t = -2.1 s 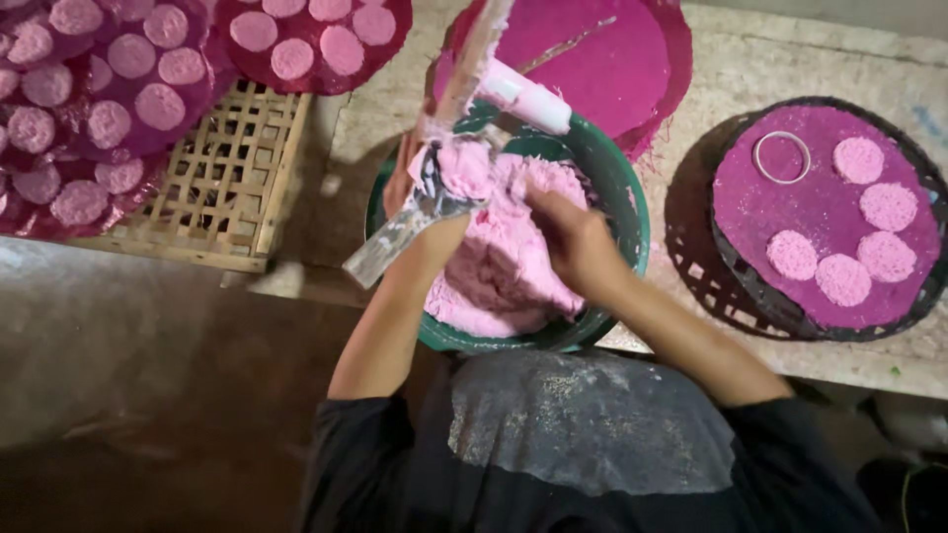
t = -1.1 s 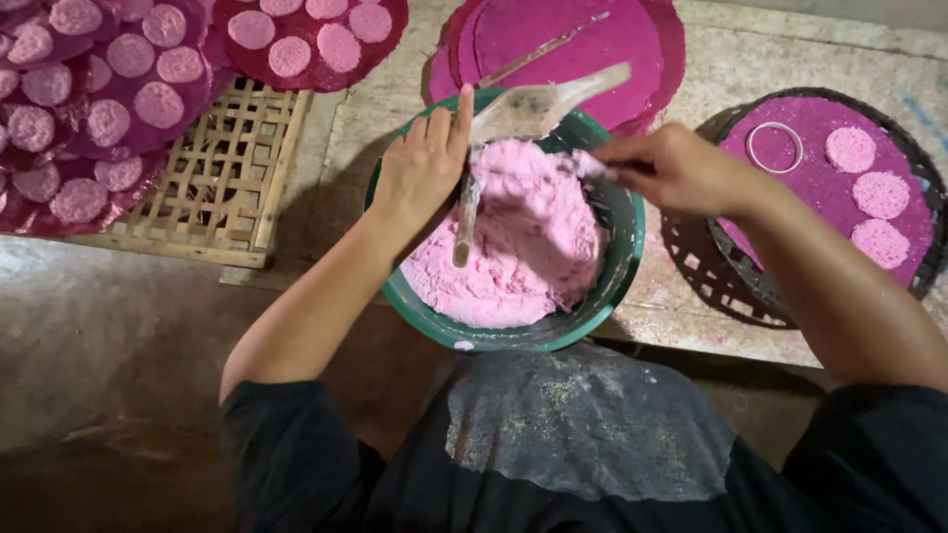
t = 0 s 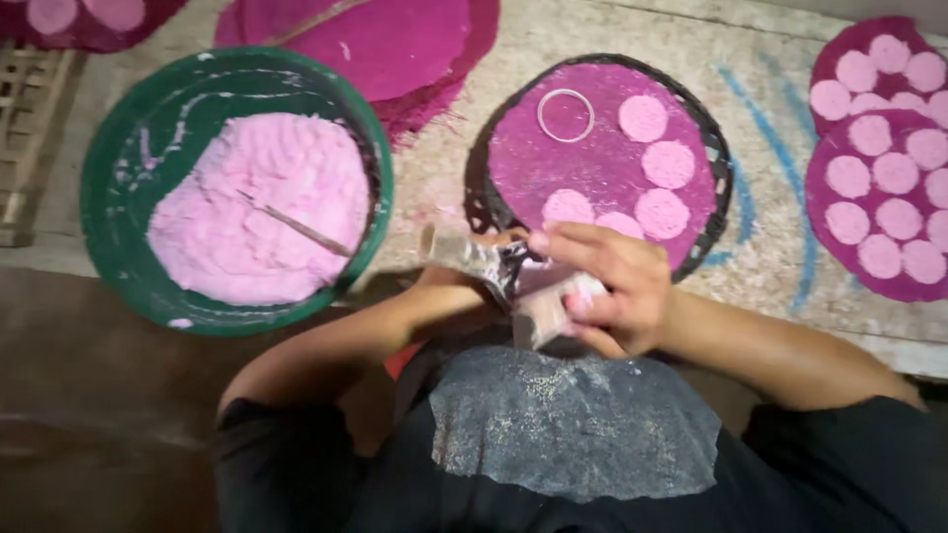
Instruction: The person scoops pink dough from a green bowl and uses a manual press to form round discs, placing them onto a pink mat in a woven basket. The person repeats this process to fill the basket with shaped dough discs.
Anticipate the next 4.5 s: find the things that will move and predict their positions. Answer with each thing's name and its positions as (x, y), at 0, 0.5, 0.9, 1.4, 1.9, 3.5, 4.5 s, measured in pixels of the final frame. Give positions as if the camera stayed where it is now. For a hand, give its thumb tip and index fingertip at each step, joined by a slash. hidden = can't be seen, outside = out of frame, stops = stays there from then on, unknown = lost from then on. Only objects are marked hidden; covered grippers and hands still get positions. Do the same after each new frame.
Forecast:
wooden press base with brass barrel: (508, 271) (612, 204) (738, 229) (771, 215) (568, 263) (564, 187) (563, 176)
wooden press plunger: (563, 303) (670, 208) (804, 267) (847, 254) (643, 245) (603, 171) (597, 162)
white ring mold: (564, 116) (564, 116) (561, 131) (545, 202) (566, 203) stops
left hand: (536, 289)/(549, 253) (563, 210)/(577, 158) (541, 114)/(534, 98) (529, 240)/(533, 237) (501, 127)/(579, 99) (479, 76)/(505, 90) (489, 64)/(513, 77)
right hand: (562, 316)/(561, 293) (674, 315)/(649, 252) (734, 337)/(721, 281) (755, 324)/(752, 271) (691, 287)/(612, 321) (640, 194)/(639, 229) (630, 190)/(621, 213)

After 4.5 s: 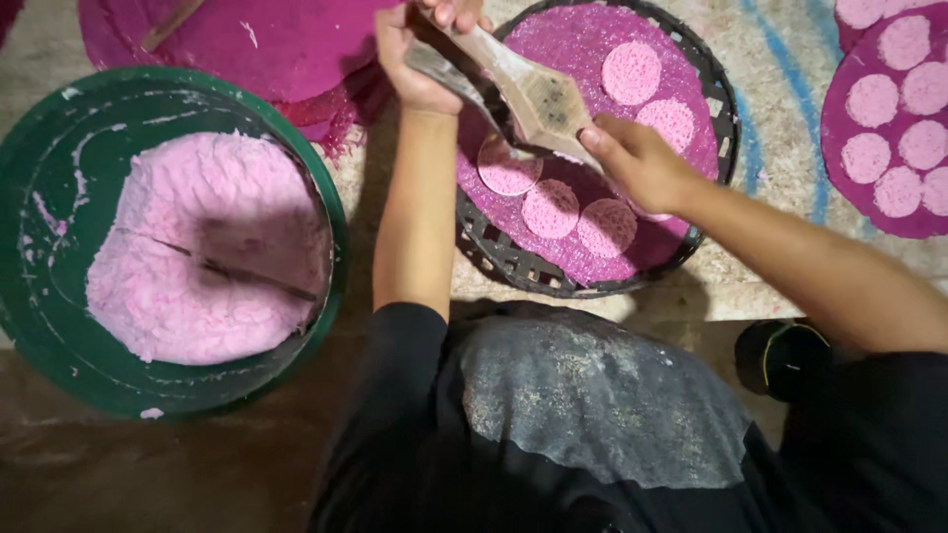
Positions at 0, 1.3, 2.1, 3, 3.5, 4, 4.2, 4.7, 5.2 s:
wooden press base with brass barrel: (511, 126) (776, 206) (583, 150) (620, 129) (621, 104) (773, 100) (803, 140) (796, 139) (727, 96)
wooden press plunger: (548, 104) (833, 240) (620, 123) (661, 106) (656, 84) (820, 112) (847, 153) (841, 151) (772, 89)
white ring mold: (510, 164) (586, 153) (654, 148) (654, 148) (654, 148) (625, 136) (615, 133) (594, 78) (568, 57)
left hand: outside/(429, 11) (570, 179)/(591, 93) (467, 19)/(507, 48) outside/(558, 26) outside (591, 170)/(622, 80) (586, 174)/(620, 81) (651, 121)/(669, 40) outside
right hand: (589, 133)/(585, 152) (805, 300)/(751, 256) (654, 140)/(665, 187) (692, 115)/(703, 160) (680, 100)/(687, 134) (831, 172)/(757, 166) (850, 207)/(771, 200) (835, 207)/(762, 193) (763, 146)/(705, 148)

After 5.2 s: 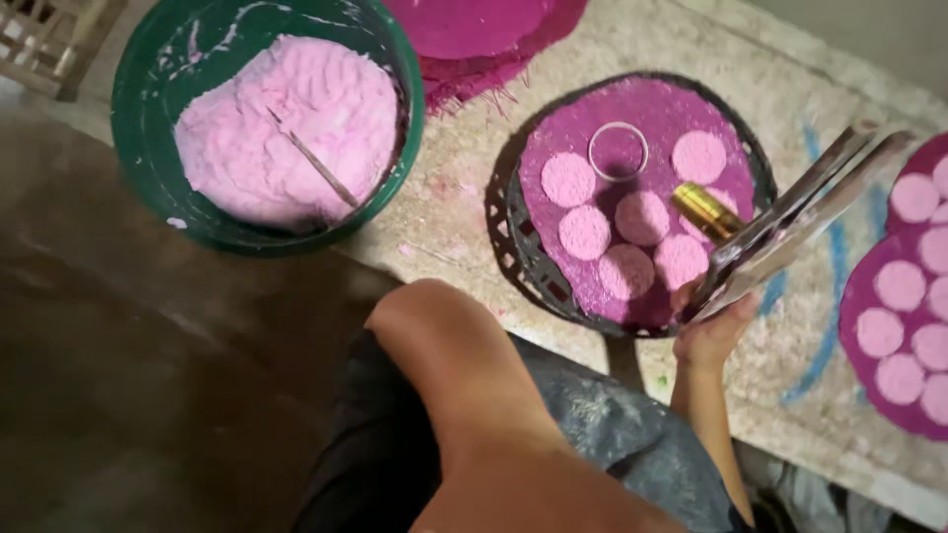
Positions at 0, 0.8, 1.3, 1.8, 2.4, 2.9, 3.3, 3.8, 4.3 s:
wooden press base with brass barrel: (745, 241) (643, 168) (504, 99) (220, 226) (72, 162) (157, 170) (163, 162) (163, 156) (121, 120)
wooden press plunger: (785, 252) (684, 191) (551, 100) (224, 220) (289, 185) (144, 74) (135, 71) (148, 71) (100, 28)
wooden dough spatula: (314, 160) (314, 160) (314, 160) (314, 160) (314, 160) (327, 138) (343, 144) (322, 128) (298, 112)
left hand: outside (93, 471)/(186, 393) outside/(4, 202) (263, 221)/(288, 189) (109, 182)/(159, 153) (202, 164)/(203, 158) (207, 145)/(205, 140) (204, 140)/(192, 125) (163, 98)/(122, 69)
right hand: (759, 297)/(710, 279) (653, 249)/(619, 204) (510, 163)/(493, 145) (267, 216)/(249, 136) (317, 136)/(330, 110) (329, 158)/(332, 133) (357, 163)/(346, 133) (361, 87)/(369, 79) (310, 119)/(301, 119)

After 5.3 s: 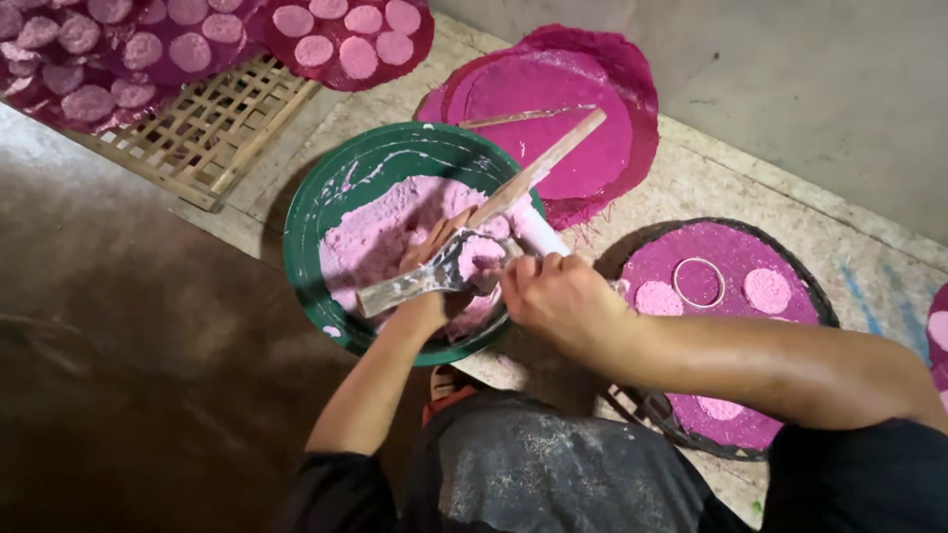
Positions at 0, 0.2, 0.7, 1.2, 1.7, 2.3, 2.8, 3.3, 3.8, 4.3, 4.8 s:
wooden press base with brass barrel: (467, 262) (409, 246) (407, 231) (366, 204) (652, 373) (744, 396) (883, 413) (881, 417) (844, 397) (743, 343) (713, 303)
wooden press plunger: (511, 200) (430, 171) (389, 131) (372, 86) (907, 428) (815, 445) outside outside (888, 457) (814, 353) (750, 307)
white ring mold: (699, 283) (699, 283) (699, 283) (699, 283) (699, 283) (699, 283) (699, 283) (675, 326) (700, 318) (716, 314) (716, 314)
wooden dough spatula: (501, 271) (515, 250) (495, 229) (467, 251) (438, 257) stops
dark woven basket with pink mat: (721, 338) (721, 338) (721, 338) (721, 338) (721, 338) (721, 338) (706, 350) (726, 343) stops
left hand: (477, 269)/(469, 214) (430, 241)/(402, 194) (418, 217)/(372, 181) (410, 212)/(423, 216) (676, 411)/(684, 383) (730, 414)/(755, 405) (624, 274)/(629, 254) (656, 310)/(657, 297) (690, 301)/(685, 284) (739, 238)/(767, 231) (672, 200)/(689, 207)
right hand: (530, 279)/(525, 261) (587, 297)/(579, 264) (514, 265)/(503, 236) (494, 269)/(476, 233) (899, 460)/(935, 358) (814, 530)/(765, 451) (848, 526)/(832, 440) (838, 520)/(831, 447) (833, 493)/(813, 438) (834, 393)/(775, 420) (780, 334)/(749, 378)

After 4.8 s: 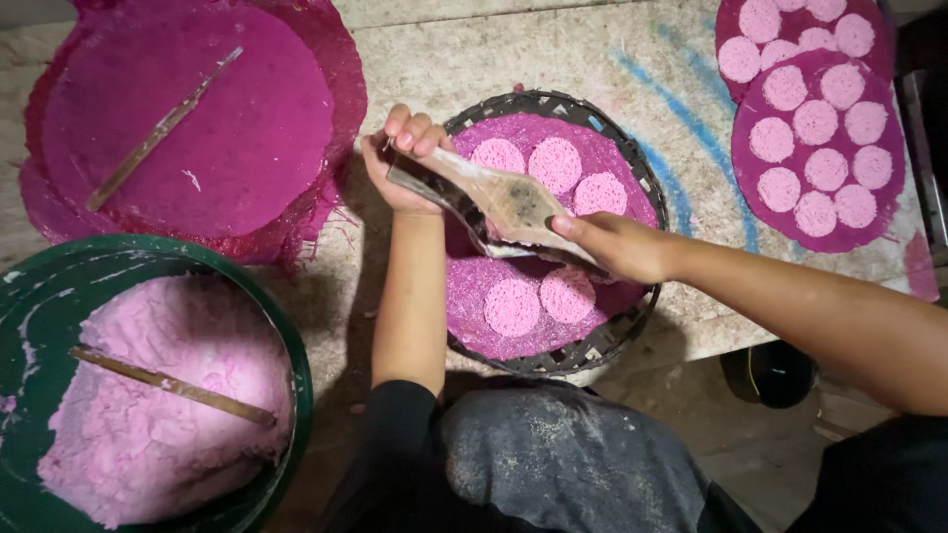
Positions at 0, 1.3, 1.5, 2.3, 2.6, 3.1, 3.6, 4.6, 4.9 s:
wooden press base with brass barrel: (486, 225) (499, 211) (502, 206) (657, 224) (684, 238) (642, 239) (487, 299) (438, 253) (438, 270)
wooden press plunger: (521, 204) (530, 191) (531, 186) (703, 256) (724, 276) (683, 270) (512, 257) (453, 233) (453, 248)
white ring mold: (497, 231) (497, 231) (497, 231) (502, 228) (467, 238) (453, 270) (452, 274) (449, 282) (449, 282)
left hand: (366, 141)/(390, 136) (400, 100)/(421, 105) (401, 105)/(422, 110) (504, 253)/(485, 177) (479, 265)/(435, 190) (466, 299)/(432, 226) (322, 213)/(388, 211) (285, 202)/(332, 214) (300, 222)/(341, 230)
right hand: (561, 219)/(570, 258) (564, 208)/(565, 228) (563, 207)/(569, 221) (709, 321)/(646, 278) (723, 337)/(665, 284) (697, 333)/(641, 285) (556, 257)/(556, 299) (487, 236)/(504, 233) (491, 244)/(526, 268)

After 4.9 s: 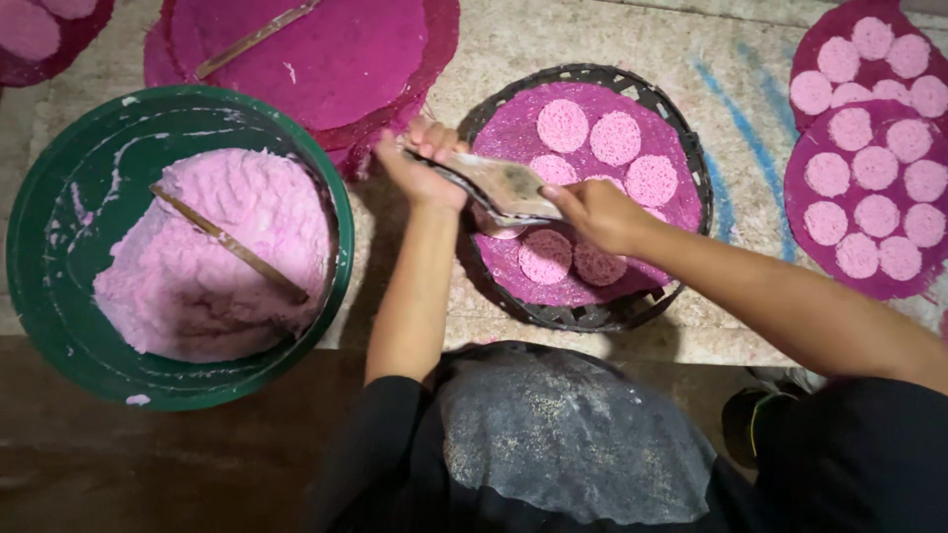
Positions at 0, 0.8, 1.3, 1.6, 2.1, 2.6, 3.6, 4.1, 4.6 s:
wooden press base with brass barrel: (492, 204) (517, 179) (555, 157) (584, 165) (606, 177) (613, 180) (656, 205) (492, 342) (162, 392)
wooden press plunger: (511, 187) (533, 162) (584, 150) (617, 166) (640, 179) (646, 190) (687, 217) (542, 351) (411, 385)
white ring mold: (499, 216) (499, 216) (499, 216) (499, 216) (499, 216) (502, 209) (510, 140) (501, 135) (501, 135)
left hand: (383, 128)/(416, 144) (404, 106)/(470, 112) (458, 224)/(462, 194) (463, 235)/(467, 204) (467, 240)/(466, 214) (481, 235)/(489, 201) (534, 193)/(523, 85) (519, 356)/(531, 319) (237, 426)/(260, 383)
right hand: (548, 189)/(572, 226) (569, 168)/(571, 191) (619, 174)/(596, 202) (648, 199)/(604, 206) (663, 220)/(619, 232) (666, 227)/(622, 228) (675, 245)/(654, 260) (585, 352)/(590, 282) (447, 362)/(444, 325)

